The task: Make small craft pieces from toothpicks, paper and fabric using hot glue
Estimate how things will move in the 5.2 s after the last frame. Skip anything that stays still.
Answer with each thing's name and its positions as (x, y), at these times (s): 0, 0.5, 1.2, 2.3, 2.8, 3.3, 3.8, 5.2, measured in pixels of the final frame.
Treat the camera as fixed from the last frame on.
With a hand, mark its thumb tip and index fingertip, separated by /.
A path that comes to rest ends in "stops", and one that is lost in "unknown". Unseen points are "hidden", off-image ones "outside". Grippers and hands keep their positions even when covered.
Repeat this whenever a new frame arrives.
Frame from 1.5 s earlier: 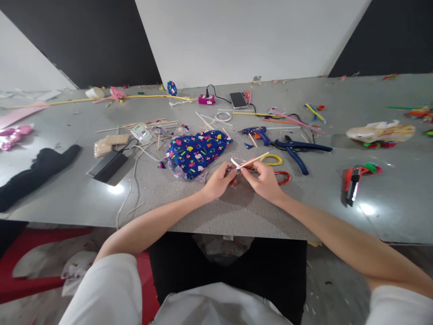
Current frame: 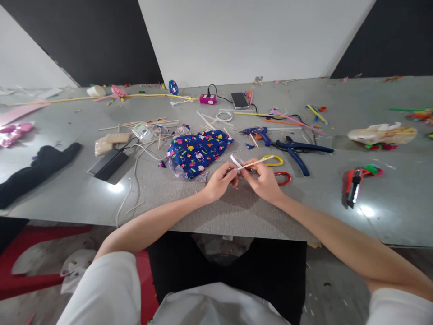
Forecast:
left hand: (240, 169)/(237, 174) (242, 171)/(238, 178) (240, 169)/(238, 178) (240, 171)/(235, 180) (238, 170)/(236, 180) (237, 178)/(237, 175) (235, 177)/(238, 173) (234, 175)/(231, 177)
right hand: (240, 170)/(241, 168) (240, 170)/(241, 169) (241, 170)/(242, 172) (241, 172)/(239, 171) (242, 171)/(240, 169) (241, 170)/(240, 168) (242, 171)/(239, 169) (242, 170)/(254, 166)

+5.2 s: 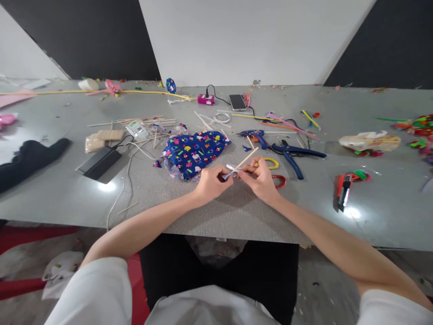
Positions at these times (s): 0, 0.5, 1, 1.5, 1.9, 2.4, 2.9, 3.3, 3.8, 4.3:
wooden stick with folded fabric piece: (240, 164) (241, 165) (241, 165) (243, 166) (241, 165) (244, 165) (246, 167) (247, 171) (249, 175) (246, 168)
left hand: (231, 177)/(228, 179) (229, 175)/(225, 180) (228, 175)/(225, 180) (231, 177)/(226, 181) (229, 176)/(226, 180) (236, 175)/(237, 174) (239, 175)/(237, 180) (234, 179)/(232, 177) (232, 177)/(236, 175) (234, 175)/(235, 173)
right hand: (239, 172)/(251, 168) (237, 176)/(250, 181) (237, 179)/(235, 174) (236, 181)/(232, 175) (238, 176)/(238, 171) (239, 173)/(238, 167) (241, 175)/(241, 173) (239, 176)/(238, 175) (239, 177)/(239, 176) (239, 175)/(238, 169)

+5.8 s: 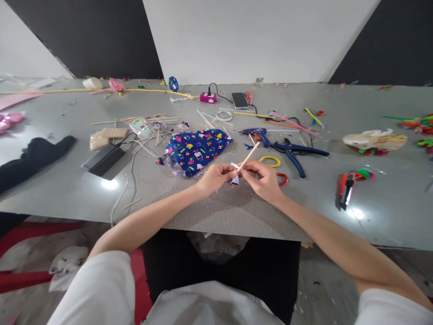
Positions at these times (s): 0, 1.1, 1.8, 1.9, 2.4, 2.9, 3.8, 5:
wooden stick with folded fabric piece: (244, 162) (244, 163) (253, 176) (253, 180) (253, 188) (251, 189) (238, 162) (240, 156)
left hand: (241, 173)/(239, 177) (240, 170)/(238, 177) (242, 180)/(241, 185) (241, 181)/(239, 187) (241, 186)/(239, 190) (242, 189)/(240, 193) (228, 169)/(229, 171) (228, 166)/(230, 166)
right hand: (241, 171)/(238, 168) (239, 171)/(237, 166) (239, 172)/(236, 170) (239, 175)/(236, 171) (241, 171)/(237, 165) (244, 175)/(241, 170) (249, 179)/(253, 182) (228, 179)/(234, 180)

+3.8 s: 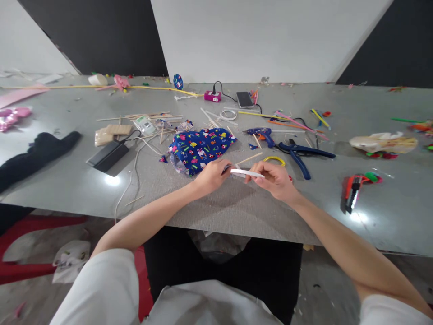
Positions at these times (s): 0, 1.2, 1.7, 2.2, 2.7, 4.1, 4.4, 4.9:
wooden stick with folded fabric piece: (242, 162) (245, 156) (241, 151) (243, 153) (246, 156) (257, 174) (258, 178) (257, 185)
thin white tape roll: (247, 173) (243, 176) (247, 163) (245, 165) (245, 168) (243, 165) (246, 159) (252, 163)
left hand: (232, 169)/(233, 170) (233, 165)/(234, 166) (230, 161)/(230, 162) (232, 163)/(233, 164) (235, 165)/(236, 166) (249, 179)/(242, 188) (248, 183)/(242, 190) (245, 189)/(239, 195)
right hand: (254, 179)/(258, 182) (232, 178)/(237, 180) (251, 169)/(244, 173) (248, 172)/(240, 173) (248, 169)/(246, 179) (246, 174)/(243, 178) (247, 173)/(242, 173) (245, 180)/(241, 180)

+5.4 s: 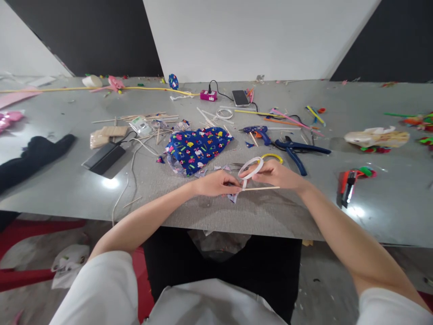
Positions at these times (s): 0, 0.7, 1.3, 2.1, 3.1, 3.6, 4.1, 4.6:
wooden stick with folded fabric piece: (252, 189) (240, 167) (237, 161) (232, 147) (243, 159) (247, 162) (250, 168) (252, 190)
thin white tape roll: (251, 168) (260, 162) (253, 163) (240, 175) (241, 168) (241, 166) (242, 167) (235, 165)
left hand: (242, 191)/(236, 197) (236, 174)/(230, 182) (232, 166)/(231, 172) (225, 156)/(226, 160) (231, 167)/(233, 169) (234, 168)/(235, 173) (241, 174)/(238, 182) (242, 195)/(235, 198)
right hand: (251, 180)/(243, 179) (251, 174)/(239, 168) (251, 184)/(237, 175) (239, 188)/(230, 171) (242, 171)/(241, 180) (242, 170)/(244, 182) (242, 172)/(247, 185) (237, 180)/(232, 174)

